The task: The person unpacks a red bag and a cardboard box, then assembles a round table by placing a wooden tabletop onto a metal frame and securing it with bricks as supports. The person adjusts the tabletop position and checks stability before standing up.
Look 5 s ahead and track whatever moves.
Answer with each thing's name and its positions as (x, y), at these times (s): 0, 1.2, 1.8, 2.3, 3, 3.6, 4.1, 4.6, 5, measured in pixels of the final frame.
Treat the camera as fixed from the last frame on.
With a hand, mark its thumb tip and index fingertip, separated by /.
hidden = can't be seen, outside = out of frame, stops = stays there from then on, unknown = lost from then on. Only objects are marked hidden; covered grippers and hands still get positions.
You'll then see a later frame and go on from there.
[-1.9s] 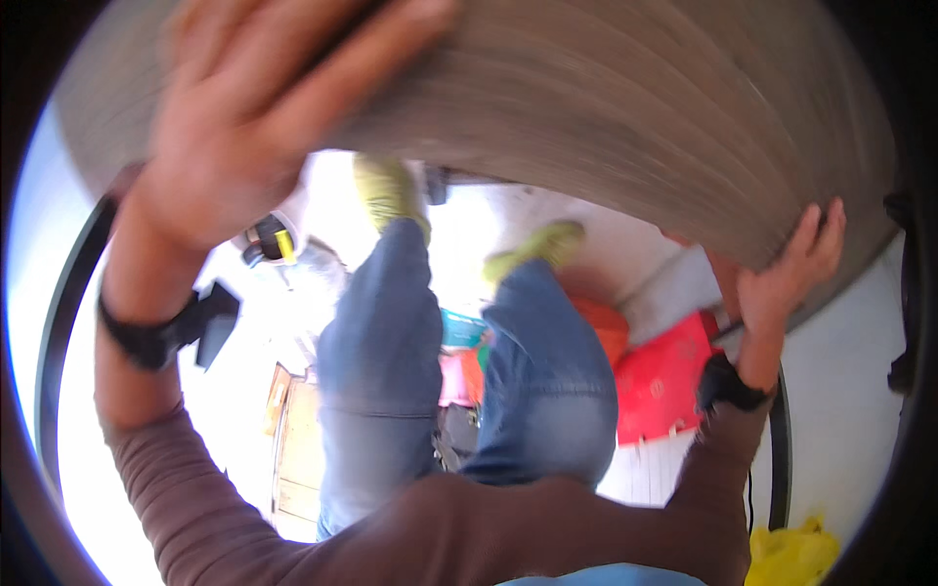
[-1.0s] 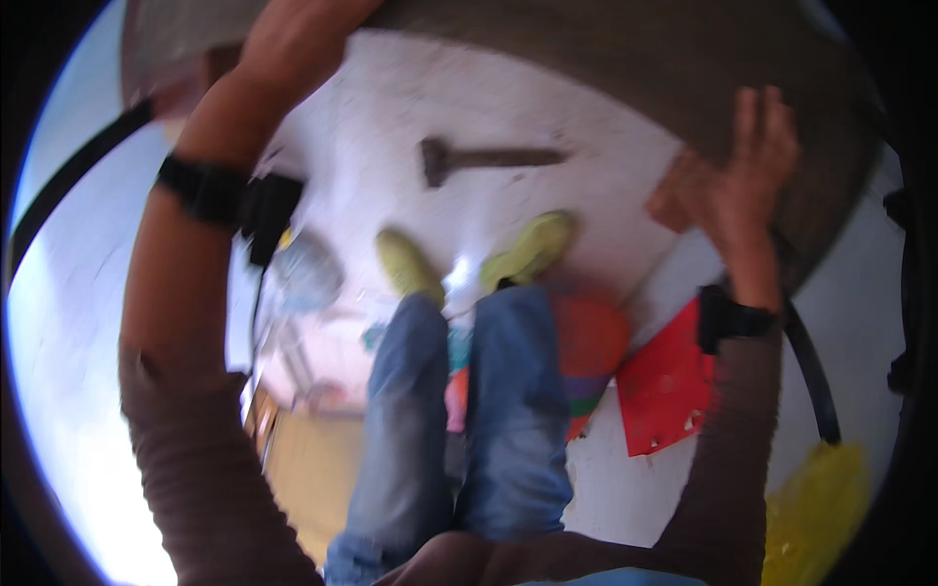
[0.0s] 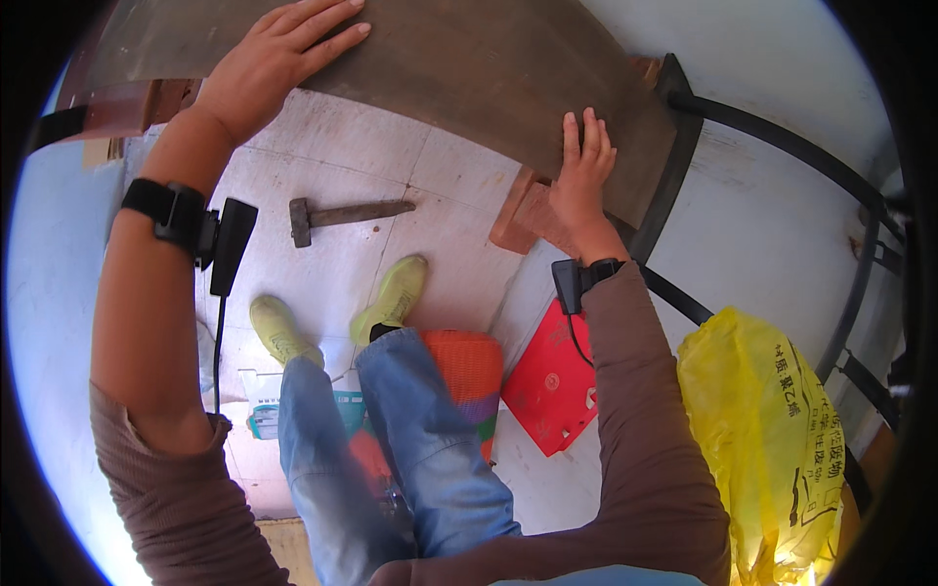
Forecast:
hammer with wooden handle: (337, 215) (337, 215) (337, 215) (354, 220) (376, 402) (350, 562) outside outside (223, 584)
left hand: (296, 47)/(369, 20) (320, 54)/(380, 18) (377, 432)/(379, 413) (430, 418)/(427, 405) (293, 452)/(288, 433) (471, 573)/(470, 564) (427, 566)/(421, 557) (437, 577)/(432, 569) outside
right hand: (567, 166)/(568, 116) (577, 161)/(585, 120) (411, 244)/(392, 206) (392, 238)/(395, 226) (422, 439)/(421, 420) (397, 565)/(405, 554) outside outside (234, 583)/(235, 585)

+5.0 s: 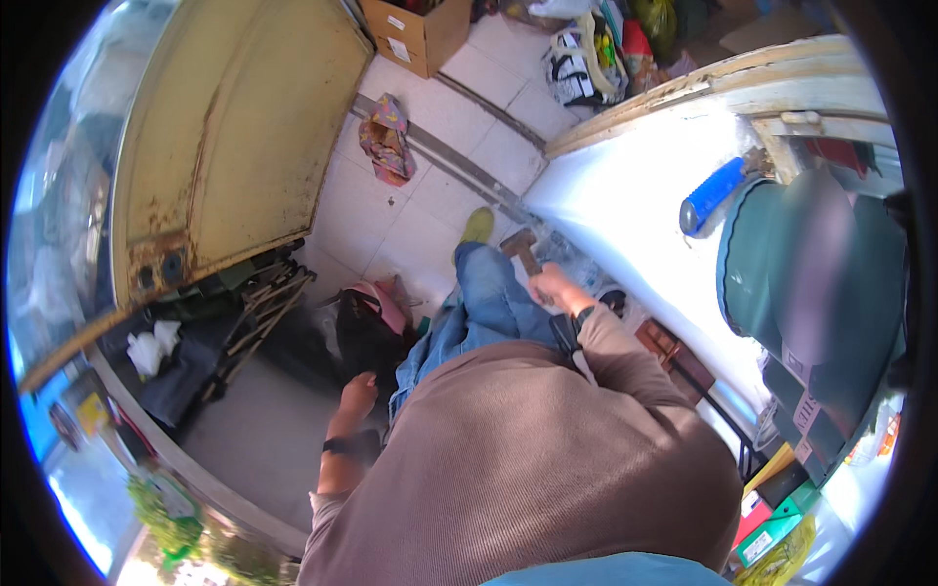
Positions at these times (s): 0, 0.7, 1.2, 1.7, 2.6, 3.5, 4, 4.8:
hammer with wooden handle: (528, 259) (517, 185) (520, 175) (520, 175) hidden hidden hidden hidden
left hand: (370, 381)/(372, 375) (416, 259)/(422, 250) (412, 239)/(417, 233) (327, 201)/(330, 195) (315, 74)/(318, 76) outside outside unknown
right hand: (527, 279)/(531, 285) (521, 204)/(523, 209) (529, 201)/(531, 201) (508, 253)/(515, 253) (607, 143)/(608, 146) (646, 57)/(645, 63) (645, 38)/(646, 44) outside

